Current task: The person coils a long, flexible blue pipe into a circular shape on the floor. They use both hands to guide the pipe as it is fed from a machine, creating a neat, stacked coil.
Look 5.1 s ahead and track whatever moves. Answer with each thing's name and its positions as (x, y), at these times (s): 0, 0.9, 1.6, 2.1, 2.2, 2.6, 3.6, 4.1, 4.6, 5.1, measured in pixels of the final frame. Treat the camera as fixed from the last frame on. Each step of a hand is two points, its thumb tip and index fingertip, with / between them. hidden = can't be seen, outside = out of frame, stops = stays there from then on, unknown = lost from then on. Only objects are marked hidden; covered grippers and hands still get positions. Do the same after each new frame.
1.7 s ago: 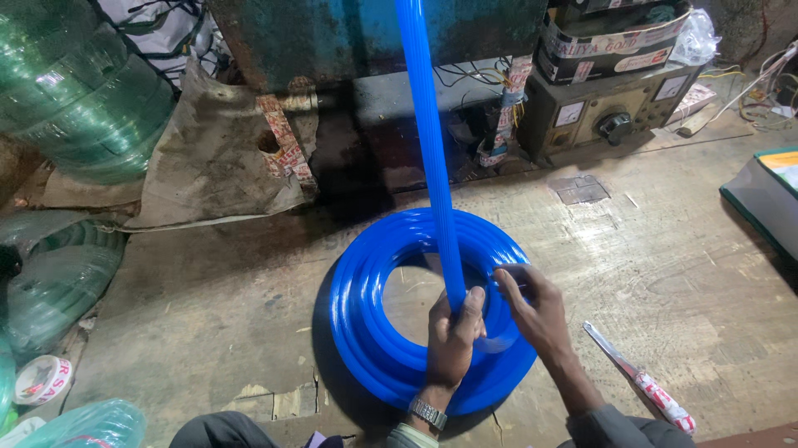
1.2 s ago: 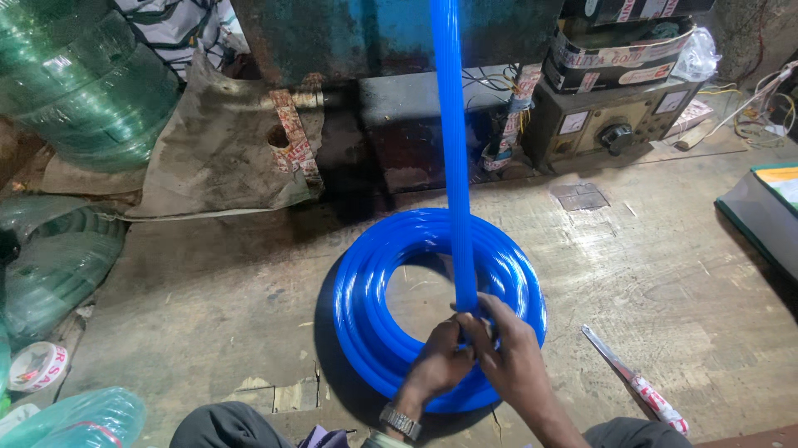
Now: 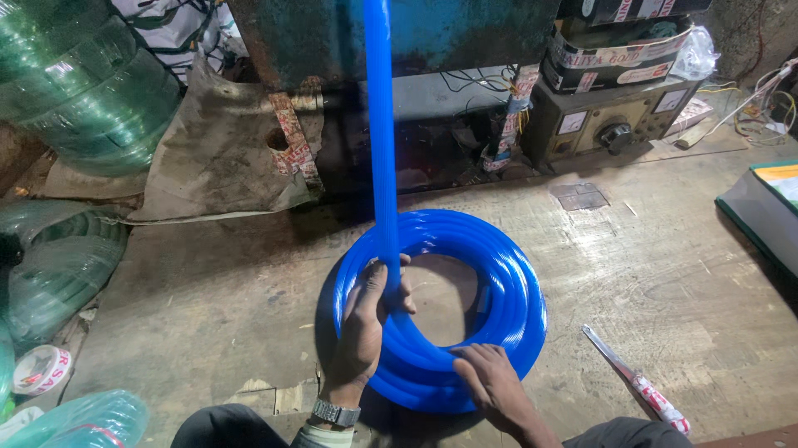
left hand: (381, 263)/(410, 260) (375, 293)/(400, 300) (361, 291)/(388, 298) (354, 295)/(380, 301) (352, 295)/(379, 302) (366, 297)/(375, 313) (346, 281)/(346, 275) (349, 277)/(344, 289) (355, 277)/(350, 286) (357, 279)/(344, 268)
right hand: (455, 360)/(447, 361) (505, 334)/(523, 315) (500, 344)/(522, 314) (494, 343)/(519, 314) (498, 339)/(516, 316) (459, 385)/(463, 371) (431, 386)/(420, 368) (429, 379)/(419, 362) (424, 382)/(410, 364) (427, 381)/(408, 362)

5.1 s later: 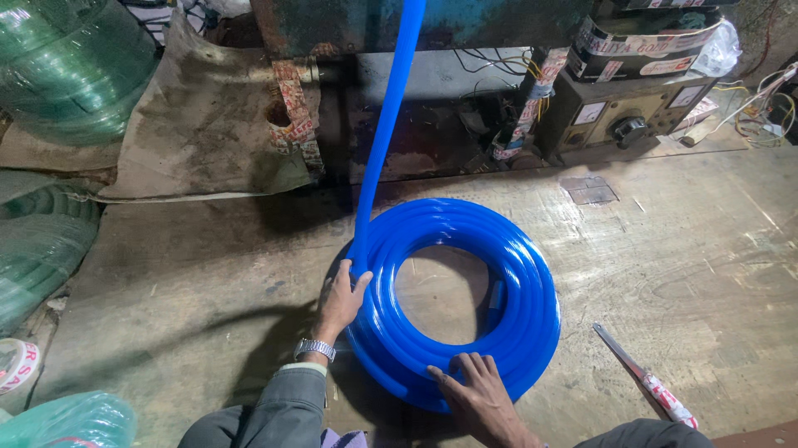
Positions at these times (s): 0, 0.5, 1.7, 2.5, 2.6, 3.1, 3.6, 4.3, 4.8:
left hand: (368, 273)/(352, 260) (369, 272)/(349, 254) (368, 270)/(360, 246) (369, 271)/(373, 255) stops
right hand: (446, 383)/(427, 364) (445, 382)/(427, 363) (403, 29)/outside (484, 65)/(499, 48) (498, 73)/(514, 58) (519, 107)/(540, 96) (537, 133)/(558, 124) (546, 159)/(562, 143) (534, 170)/(543, 155)

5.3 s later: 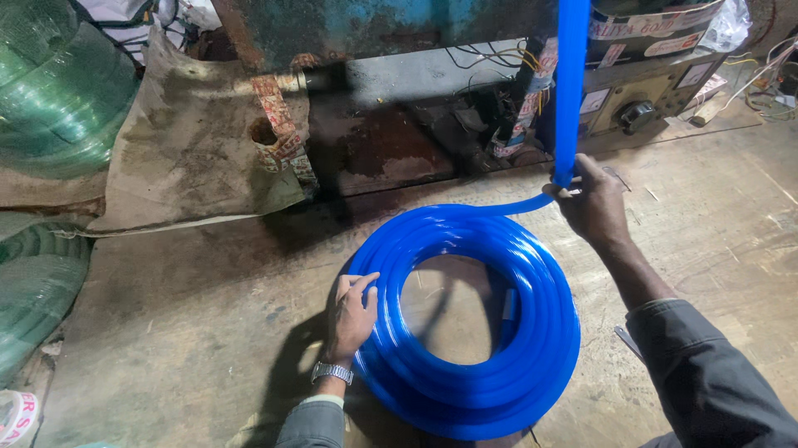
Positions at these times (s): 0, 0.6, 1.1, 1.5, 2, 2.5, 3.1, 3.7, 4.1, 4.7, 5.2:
blue flexible pipe coil: (456, 231) (457, 231) (457, 231) (457, 231) (457, 231) (460, 235) (463, 235) (468, 239) (469, 237) (479, 237) (504, 246)
left hand: (373, 289)/(379, 273) (372, 290)/(379, 274) (370, 286)/(377, 273) (356, 283)/(362, 266) (373, 301)/(364, 284) (379, 319)/(368, 285) (392, 348)/(365, 295) (404, 364)/(367, 301) (398, 344)/(361, 302) (523, 177)/(475, 121) (514, 224)/(507, 197)
right hand: (552, 184)/(560, 168) (556, 200)/(562, 184) (562, 213)/(567, 198) (553, 225)/(559, 211) (555, 229)/(564, 219) (566, 236)/(571, 219) (578, 273)/(589, 259) (578, 301)/(585, 280) (575, 311)/(581, 287) (559, 326)/(557, 303) (563, 327)/(550, 302)

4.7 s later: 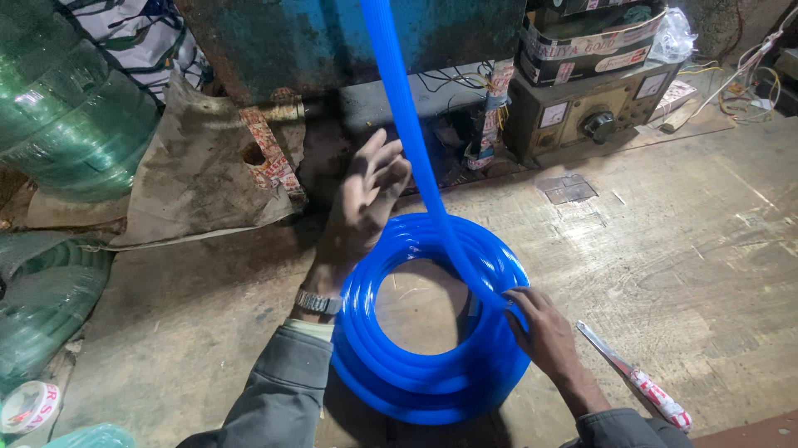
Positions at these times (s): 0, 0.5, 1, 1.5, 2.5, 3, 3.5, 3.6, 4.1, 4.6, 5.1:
left hand: (402, 170)/(384, 131) (391, 204)/(402, 188) (391, 251)/(423, 238) (428, 281)/(445, 281) (423, 315)/(421, 353) (417, 317)/(427, 354) (438, 329)/(447, 364) (438, 331)/(449, 368) (436, 335)/(448, 375) (422, 346)/(430, 380) (400, 352)/(413, 374)
right hand: (503, 313)/(502, 293) (511, 316)/(500, 293) (534, 320)/(507, 290) (522, 288)/(522, 287) (528, 268)/(526, 256) (520, 275)/(518, 274) (514, 294)/(528, 283) (514, 297)/(526, 285) (514, 300)/(522, 282) (517, 317)/(521, 286) (510, 319)/(522, 290)

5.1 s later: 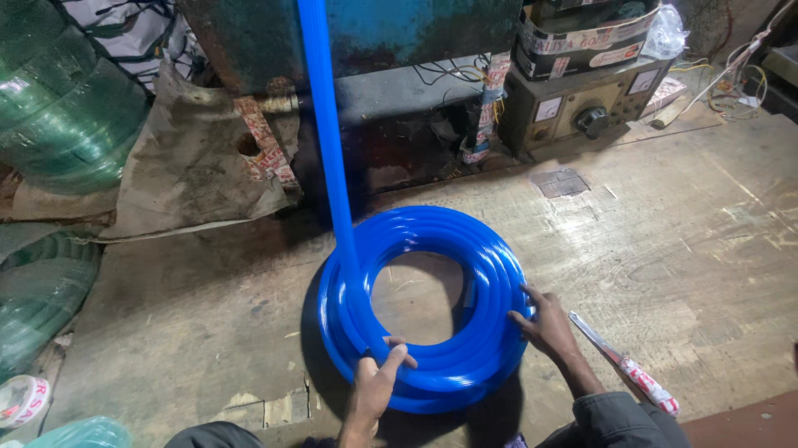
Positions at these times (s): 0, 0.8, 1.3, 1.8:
left hand: (402, 344)/(415, 367) (388, 341)/(397, 364) (341, 291)/(331, 303) (311, 305)/(328, 311)
right hand: (508, 313)/(520, 284) (481, 393)/(473, 376) (466, 394)/(456, 382) (457, 396)/(458, 393)

